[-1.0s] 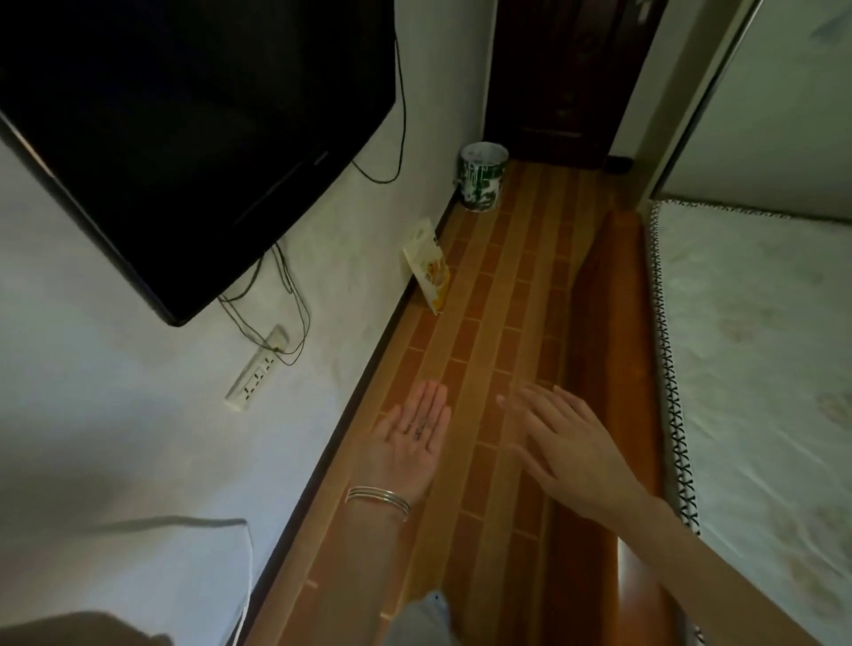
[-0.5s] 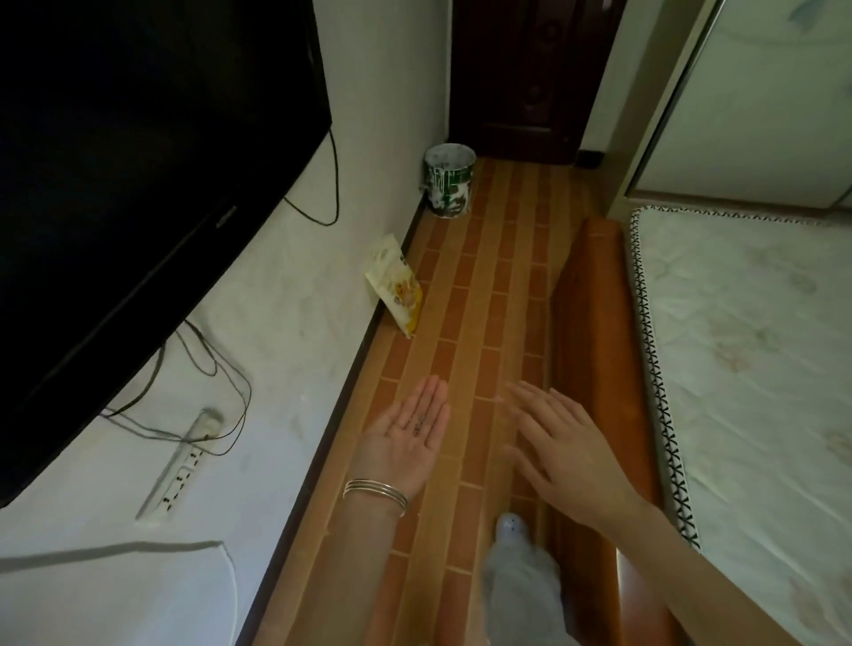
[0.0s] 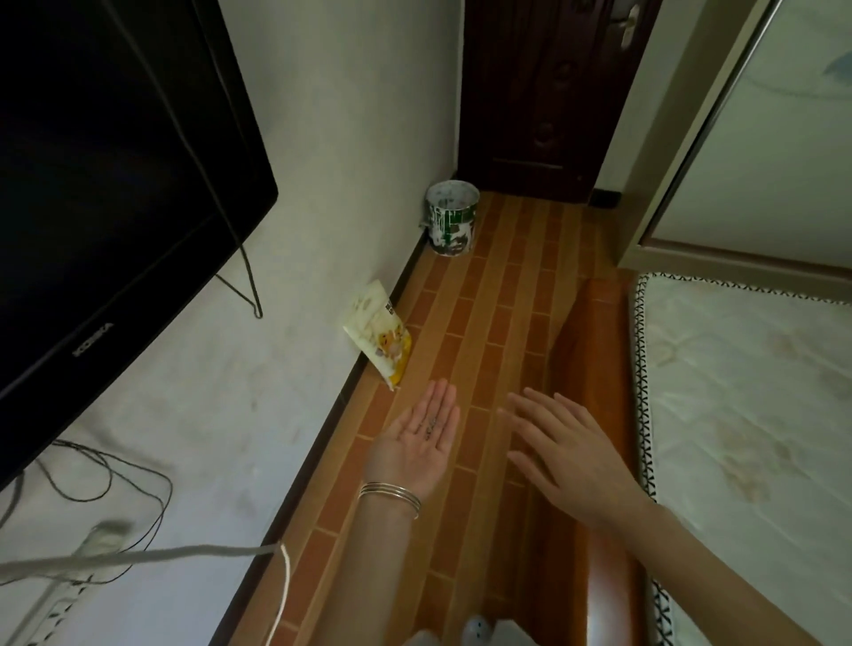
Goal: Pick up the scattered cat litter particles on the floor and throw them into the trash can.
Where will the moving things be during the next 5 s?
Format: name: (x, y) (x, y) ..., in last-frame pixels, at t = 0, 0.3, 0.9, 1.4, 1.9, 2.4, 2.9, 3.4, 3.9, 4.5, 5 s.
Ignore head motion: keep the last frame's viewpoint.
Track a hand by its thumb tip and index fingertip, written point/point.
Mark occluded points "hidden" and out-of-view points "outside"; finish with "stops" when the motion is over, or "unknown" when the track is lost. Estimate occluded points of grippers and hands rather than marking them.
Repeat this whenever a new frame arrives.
small gray cat litter particles: (429, 426) (452, 351) (473, 204) (507, 157) (517, 124) (495, 94) (488, 79) (482, 66) hidden hidden hidden
left hand: (419, 407)/(447, 388) (441, 333)/(465, 319) (467, 193)/(483, 184) (502, 148)/(515, 140) (511, 118)/(521, 109) (490, 90)/(501, 80) unknown
right hand: (509, 446)/(499, 410) (517, 365)/(508, 341) (515, 210)/(511, 197) (544, 153)/(539, 148) (552, 127)/(545, 125) (528, 87)/(522, 87) (510, 86)/(504, 83) (506, 64)/(498, 64) (497, 66)/(489, 65) (482, 114)/(476, 115) (479, 131)/(474, 132)

